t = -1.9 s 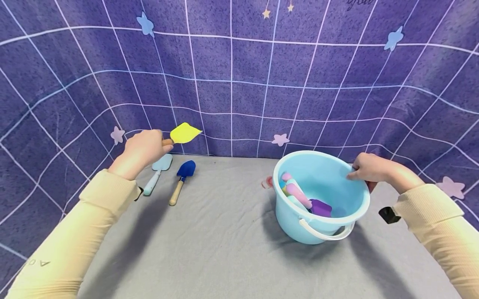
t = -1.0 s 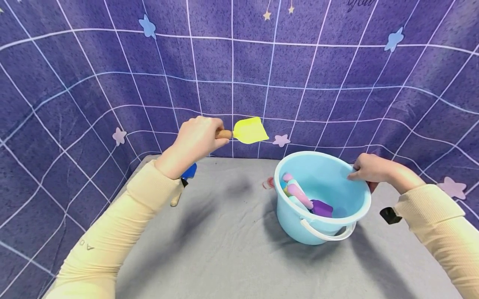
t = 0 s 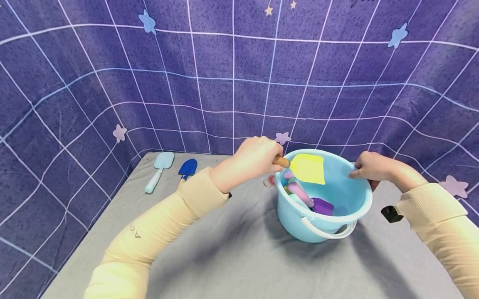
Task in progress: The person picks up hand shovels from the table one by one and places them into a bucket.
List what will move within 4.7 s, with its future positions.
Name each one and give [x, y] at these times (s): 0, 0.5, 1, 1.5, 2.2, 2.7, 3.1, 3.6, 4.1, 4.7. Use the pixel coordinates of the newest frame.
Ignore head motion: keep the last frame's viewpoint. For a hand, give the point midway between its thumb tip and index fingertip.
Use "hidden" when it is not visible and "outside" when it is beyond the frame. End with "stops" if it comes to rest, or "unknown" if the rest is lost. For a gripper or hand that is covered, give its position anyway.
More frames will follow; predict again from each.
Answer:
yellow shovel with wooden handle: [295, 166] [309, 188] [318, 200] [320, 206] [320, 207] stops
left hand: [273, 167] [291, 187] [303, 196] [308, 198] [307, 198] [307, 200] [305, 195] [289, 177] [253, 166] [212, 168]

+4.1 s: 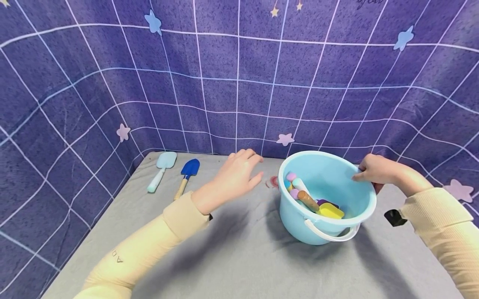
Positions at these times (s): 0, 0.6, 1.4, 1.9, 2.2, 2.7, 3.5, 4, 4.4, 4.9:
dark blue shovel with wooden handle: [186, 177] [186, 177] [186, 177] [186, 177] [187, 178] [187, 178] [188, 174] [189, 166] [195, 162] [200, 150]
left hand: [257, 167] [215, 169] [188, 177] [182, 183] [182, 187] [177, 188] [176, 183] [178, 170] [181, 165] [183, 154]

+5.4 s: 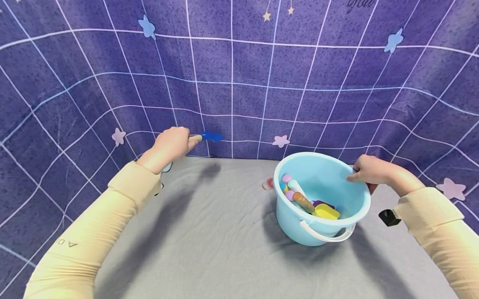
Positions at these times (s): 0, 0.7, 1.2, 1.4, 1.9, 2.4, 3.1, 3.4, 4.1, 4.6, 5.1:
dark blue shovel with wooden handle: [201, 136] [240, 130] [270, 137] [280, 142] [298, 163] [306, 177] [313, 185] [312, 187] [308, 190] [307, 189] [304, 185]
left hand: [187, 143] [218, 136] [248, 140] [258, 144] [278, 160] [290, 172] [298, 180] [299, 182] [300, 183] [299, 183] [292, 173]

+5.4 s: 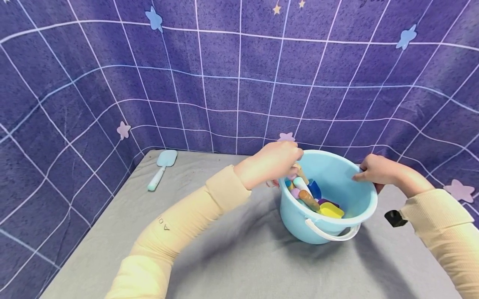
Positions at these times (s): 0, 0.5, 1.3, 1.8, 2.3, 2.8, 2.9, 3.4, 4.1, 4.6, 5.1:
light blue plastic shovel: [163, 168] [163, 168] [163, 168] [163, 168] [163, 168] [165, 165] [165, 165] [165, 166] [164, 167] [177, 161] [196, 144]
left hand: [292, 166] [265, 154] [215, 150] [187, 153] [168, 168] [152, 176] [151, 177] [153, 178] [155, 175] [166, 168] [177, 151]

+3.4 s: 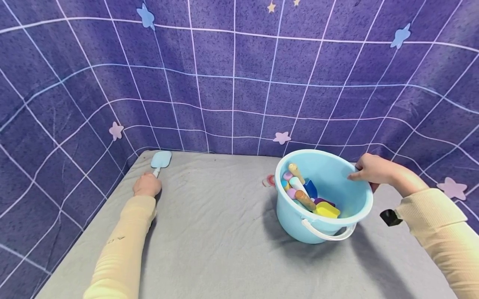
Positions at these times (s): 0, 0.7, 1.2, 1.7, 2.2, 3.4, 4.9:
light blue plastic shovel: [157, 169] [157, 170] [169, 163] [186, 146] [215, 134] [303, 167] hidden
left hand: [147, 179] [149, 176] [160, 169] [171, 152] [195, 139] [278, 162] unknown

